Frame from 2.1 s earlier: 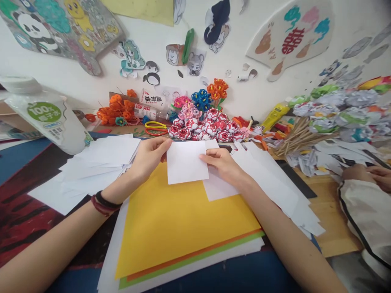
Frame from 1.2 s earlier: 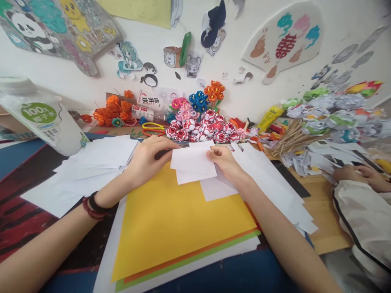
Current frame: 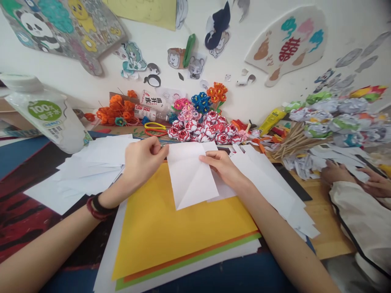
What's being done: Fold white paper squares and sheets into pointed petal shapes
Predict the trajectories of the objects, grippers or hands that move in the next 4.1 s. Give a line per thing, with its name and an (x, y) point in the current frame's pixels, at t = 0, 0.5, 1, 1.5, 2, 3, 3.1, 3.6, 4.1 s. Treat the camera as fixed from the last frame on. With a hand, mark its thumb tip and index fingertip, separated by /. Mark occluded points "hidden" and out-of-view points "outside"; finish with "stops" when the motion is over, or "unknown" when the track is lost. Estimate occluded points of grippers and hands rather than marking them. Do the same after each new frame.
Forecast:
white paper with diagonal crease: (191, 174) (194, 178) (191, 185) (193, 190) (195, 199) (186, 186) (184, 179) (193, 177) (195, 201)
left hand: (169, 147)/(158, 157) (191, 165)/(190, 156) (192, 159)/(189, 165) (190, 166)/(187, 171) (189, 171)/(186, 175) (182, 160)/(179, 164) (177, 155)/(173, 158) (182, 156)/(179, 160) (193, 172)/(190, 175)
right hand: (200, 158)/(202, 164) (200, 161)/(197, 159) (207, 150)/(201, 158) (200, 168)/(201, 173) (198, 175)/(197, 178) (206, 170)/(206, 174) (208, 167)/(210, 171) (203, 157)/(201, 165) (193, 171)/(193, 179)

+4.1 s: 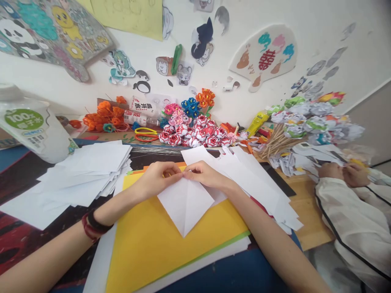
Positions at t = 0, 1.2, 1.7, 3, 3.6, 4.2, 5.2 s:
white paper with diagonal crease: (186, 203) (201, 185) (213, 168) (182, 202) (164, 172) (179, 172) (194, 167)
left hand: (183, 175)/(181, 179) (179, 175)/(175, 183) (175, 169)/(173, 177) (183, 170)/(179, 179) (160, 149)/(156, 156) (163, 160)/(167, 154) (182, 180)/(187, 163)
right hand: (183, 175)/(184, 182) (196, 157)/(204, 167) (212, 144)/(213, 154) (187, 175)/(189, 180) (192, 161)/(191, 167) (194, 162)/(197, 166) (202, 151)/(205, 157)

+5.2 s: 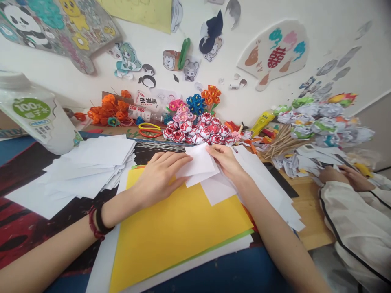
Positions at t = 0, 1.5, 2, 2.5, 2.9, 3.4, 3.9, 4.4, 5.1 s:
white paper with diagonal crease: (199, 164) (189, 193) (186, 199) (188, 199) (189, 198) (187, 175) stops
left hand: (187, 176)/(192, 160) (188, 170)/(189, 171) (188, 173)/(188, 178) (189, 171)/(188, 176) (190, 168)/(189, 172) (173, 161)/(166, 168) (172, 162)/(169, 169) (170, 164)/(166, 172) (168, 166)/(165, 173)
right hand: (208, 148)/(209, 155) (195, 170)/(192, 175) (192, 175)/(191, 179) (192, 172)/(193, 177) (194, 170)/(193, 174) (201, 158)/(199, 161) (200, 159)/(200, 157) stops

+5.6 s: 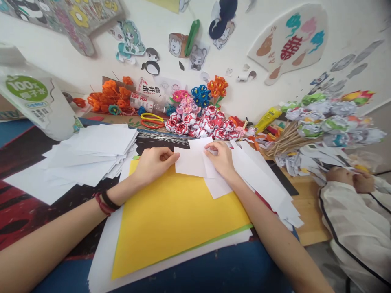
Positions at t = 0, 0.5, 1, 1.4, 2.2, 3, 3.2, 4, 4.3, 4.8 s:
white paper with diagonal crease: (191, 162) (189, 162) (189, 162) (189, 163) (189, 161) (185, 162) (187, 157) (192, 148) (204, 155) (204, 172)
left hand: (179, 155)/(173, 163) (175, 159)/(173, 163) (174, 160)/(172, 165) (173, 162)/(170, 167) (176, 162)/(173, 164) (172, 160)/(168, 163) (173, 157)/(170, 160) (181, 149)/(176, 156) (187, 152)/(181, 160) (187, 166)/(181, 172)
right hand: (207, 151)/(206, 148) (206, 152)/(208, 156) (206, 152)/(209, 156) (206, 152)/(209, 156) (206, 152)/(209, 156) (207, 151)/(209, 155) (209, 149)/(209, 148) (208, 149)/(212, 150) (212, 147)/(212, 142) (206, 155)/(203, 148)

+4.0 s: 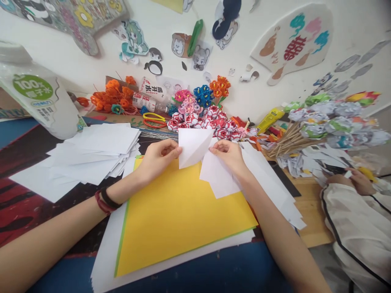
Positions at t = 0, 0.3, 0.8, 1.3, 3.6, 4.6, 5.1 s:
white paper with diagonal crease: (194, 147) (207, 154) (207, 171) (206, 174) hidden hidden hidden
plain white rectangular paper sheet: (217, 172) (217, 172) (217, 172) (217, 172) (221, 167) (196, 134) (209, 138)
left hand: (183, 149)/(179, 155) (190, 151)/(184, 160) (190, 165)/(183, 172) (190, 167)/(183, 173) (206, 190)/(215, 189) (175, 126)/(178, 124) (187, 144)/(196, 130)
right hand: (211, 149)/(214, 150) (214, 147)/(215, 142) (208, 155)/(206, 147) (207, 155)/(205, 148) (222, 143)/(223, 143) (214, 147)/(208, 144) (221, 138)/(210, 139)

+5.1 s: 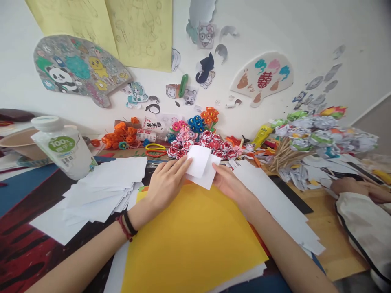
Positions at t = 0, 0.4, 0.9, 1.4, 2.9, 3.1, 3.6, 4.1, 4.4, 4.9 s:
plain white rectangular paper sheet: (202, 166) (186, 156) (201, 168) (192, 174) (192, 179) stops
left hand: (184, 173)/(191, 160) (172, 156)/(171, 155) (196, 168)/(191, 155) (191, 170)/(186, 158) (188, 176)/(185, 168) (188, 177)/(185, 168) (189, 177)/(185, 168) (188, 171)/(185, 173) (186, 168)/(181, 172) (183, 166)/(180, 170)
right hand: (213, 164)/(205, 165) (214, 168)/(212, 171) (214, 169)/(207, 166) (205, 173)/(200, 168) (208, 170)/(206, 174) (208, 169)/(206, 174) (208, 170)/(206, 173) (209, 169)/(208, 174) stops

